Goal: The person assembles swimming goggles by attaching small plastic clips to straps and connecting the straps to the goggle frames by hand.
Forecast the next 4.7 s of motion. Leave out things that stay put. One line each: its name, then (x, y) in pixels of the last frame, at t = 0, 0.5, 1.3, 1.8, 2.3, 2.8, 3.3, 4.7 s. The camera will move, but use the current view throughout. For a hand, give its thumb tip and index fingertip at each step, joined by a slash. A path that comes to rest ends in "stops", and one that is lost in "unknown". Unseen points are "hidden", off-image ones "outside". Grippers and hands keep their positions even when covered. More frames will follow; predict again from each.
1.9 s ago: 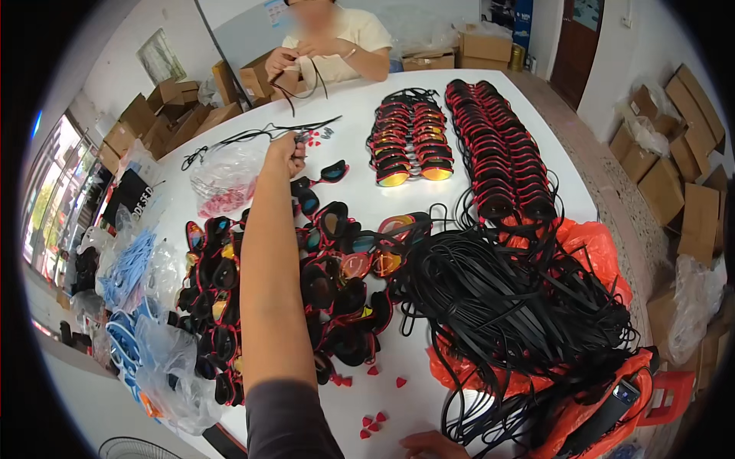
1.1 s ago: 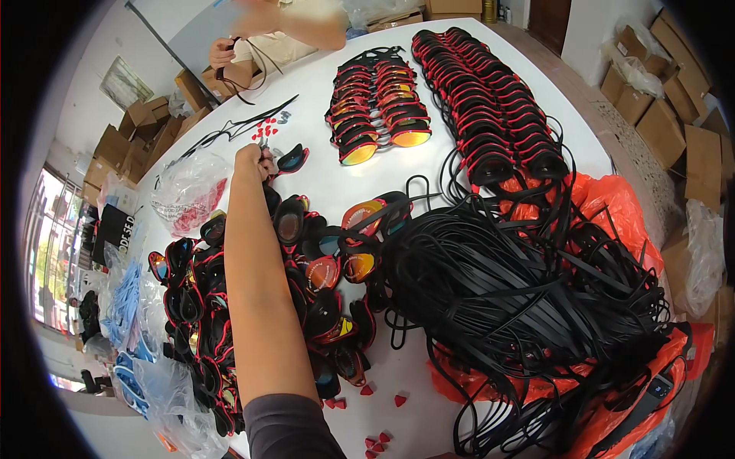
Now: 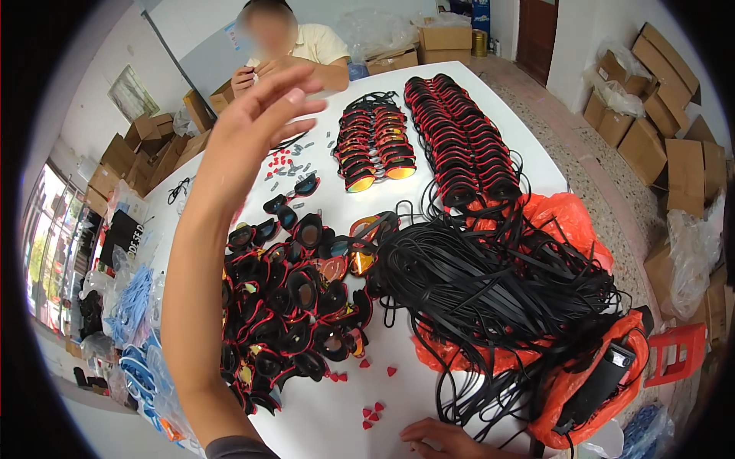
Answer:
bunch of small red clips: (367, 395) (367, 395) (367, 395) (367, 395) (367, 395) (360, 392) (356, 382) (365, 418)

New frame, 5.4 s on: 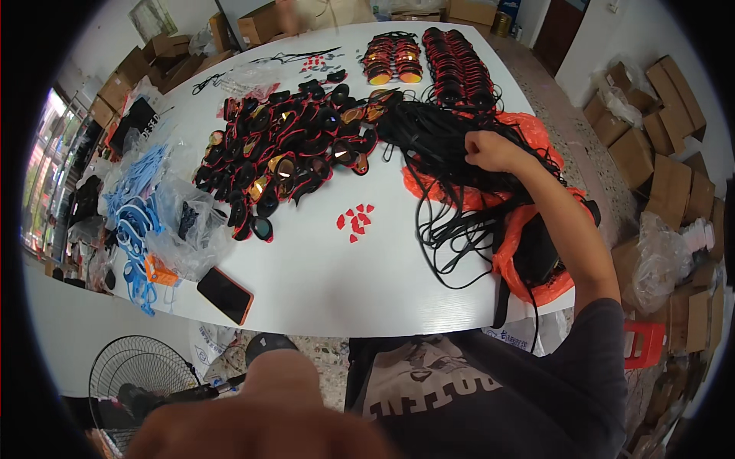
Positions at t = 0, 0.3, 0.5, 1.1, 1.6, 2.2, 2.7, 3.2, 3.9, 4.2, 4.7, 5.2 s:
black rubber strap: hidden hidden (440, 154) (486, 88) outside outside (395, 296) (423, 280) (410, 281) stops
small red plastic clip: hidden hidden hidden hidden hidden hidden hidden hidden (341, 230) (364, 233) (372, 232) (371, 234)
right hand: (472, 157)/(474, 151) (480, 110)/(479, 106) (449, 158)/(440, 149) (489, 53)/(484, 52) unknown

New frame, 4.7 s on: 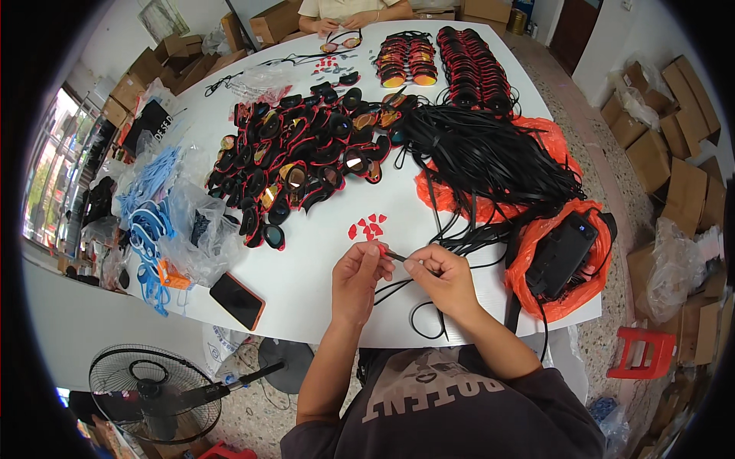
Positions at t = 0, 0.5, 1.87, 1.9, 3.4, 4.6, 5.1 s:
black rubber strap: (418, 291) (419, 293) (417, 294) (417, 293) (422, 311) (425, 317) (428, 315)
small red plastic clip: (381, 247) (381, 248) (379, 260) (379, 259) (394, 278) (397, 275) (402, 278)
left hand: (370, 245)/(384, 248) (370, 249)/(382, 249) (372, 254)/(383, 255) (371, 255)/(382, 255) (393, 282)/(392, 274) (389, 279)/(389, 273) (393, 285)/(392, 269)
right hand: (409, 265)/(412, 264) (410, 268)/(412, 268) (411, 276)/(413, 277) (410, 276)/(413, 276) (406, 281)/(408, 281) (403, 284)/(400, 269) (403, 287)/(404, 274)

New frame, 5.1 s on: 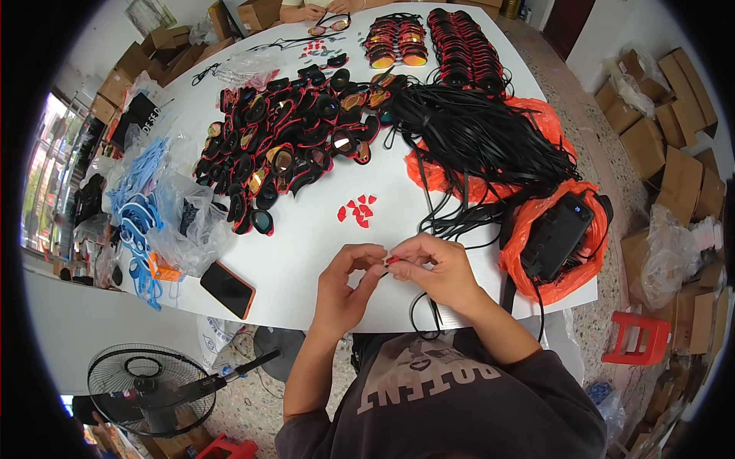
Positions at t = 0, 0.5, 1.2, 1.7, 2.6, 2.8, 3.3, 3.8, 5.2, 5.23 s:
black rubber strap: (420, 298) (422, 299) (424, 300) (422, 305) (428, 312) (428, 315) (418, 314) (425, 305) (398, 281) (397, 282)
small red plastic clip: (392, 260) (383, 260) (390, 268) (390, 268) (384, 272) (384, 278) (382, 273) (398, 270) (386, 249) (385, 251)
left hand: (383, 268)/(381, 251) (386, 266)/(386, 257) (388, 277)/(389, 265) (384, 278)/(386, 264) (379, 274)/(377, 269) (378, 282)/(375, 276) (378, 275)/(374, 265) (388, 275)/(386, 270) (341, 244)/(344, 238) (333, 242)/(337, 236)
right hand: (393, 269)/(394, 256) (398, 270)/(401, 259) (401, 273)/(401, 273) (396, 276)/(398, 275) (391, 280)/(391, 268) (391, 287)/(391, 277) (387, 281)/(393, 276) (398, 274)/(400, 272) (384, 254)/(386, 252) (385, 256)/(387, 254)

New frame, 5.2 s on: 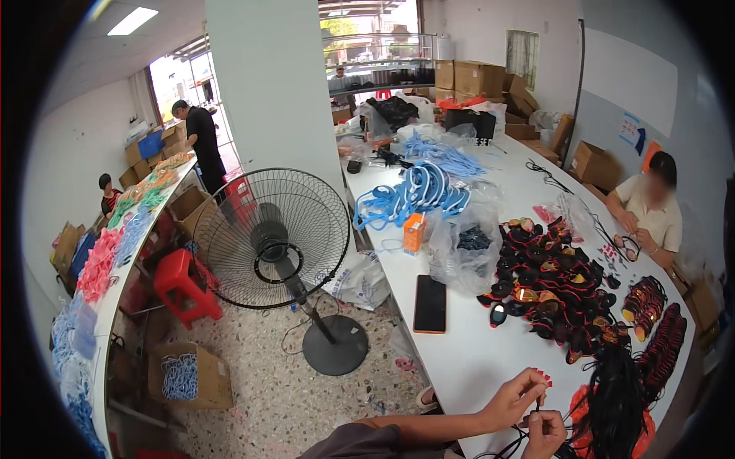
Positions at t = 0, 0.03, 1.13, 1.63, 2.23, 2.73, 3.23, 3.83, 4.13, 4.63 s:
black rubber strap: (523, 434) (522, 434) (540, 410) (540, 388) (530, 418) (530, 418) (537, 423) (507, 450) (511, 446) (490, 403)
small red plastic clip: (536, 414) (535, 414) (560, 389) (556, 402) (563, 419) (562, 408) (574, 404) (640, 413) (621, 406) (595, 424)
left hand: (540, 387)/(542, 387) (539, 382)/(541, 381) (551, 334)/(555, 350) (533, 249)/(540, 259) (480, 211)/(490, 220) (535, 273)/(541, 286) (553, 391)/(548, 400) (499, 448)/(502, 447) (514, 430)/(513, 422) (494, 404)/(494, 395)
right hand: (533, 415)/(533, 415) (532, 416)/(532, 417) (545, 391)/(540, 393) (539, 405)/(534, 406) (546, 423)/(539, 424) (548, 411)/(542, 407) (561, 409)/(563, 401) (639, 419)/(639, 412) (622, 415)/(623, 407) (600, 431)/(601, 424)

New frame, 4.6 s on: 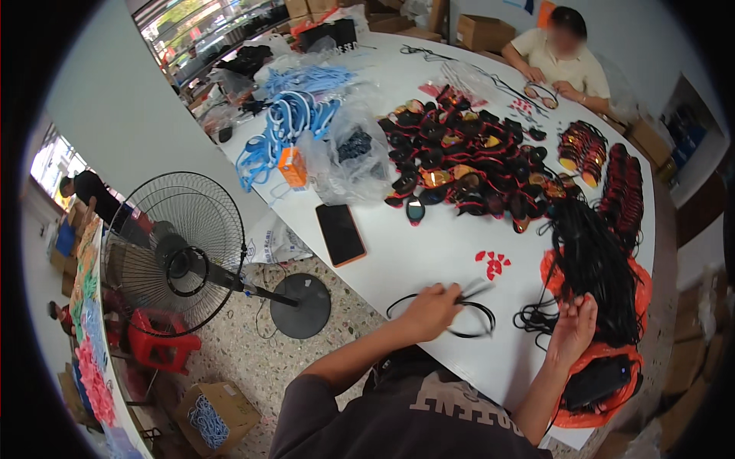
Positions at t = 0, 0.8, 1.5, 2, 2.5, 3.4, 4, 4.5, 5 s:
black rubber strap: (454, 308) (221, 112) hidden hidden hidden hidden hidden hidden hidden
black rubber strap: hidden hidden hidden hidden hidden (633, 238) (722, 195) hidden (562, 253)
small red plastic clip: (580, 298) (572, 295) (576, 281) (583, 257) (513, 294) (518, 308) stops
left hand: (458, 308)/(454, 297) (221, 97)/(228, 108) (400, 196)/(408, 190) (472, 286)/(482, 282) (483, 293)/(492, 290) (562, 242)/(565, 232) (588, 222)/(590, 218) (598, 184)/(605, 171) (496, 230)/(495, 249)
right hand: (590, 303)/(588, 295) (577, 299)/(574, 294) (564, 287)/(568, 284) (574, 257)/(578, 255) (501, 296)/(505, 291) (660, 215)/(647, 228) unknown

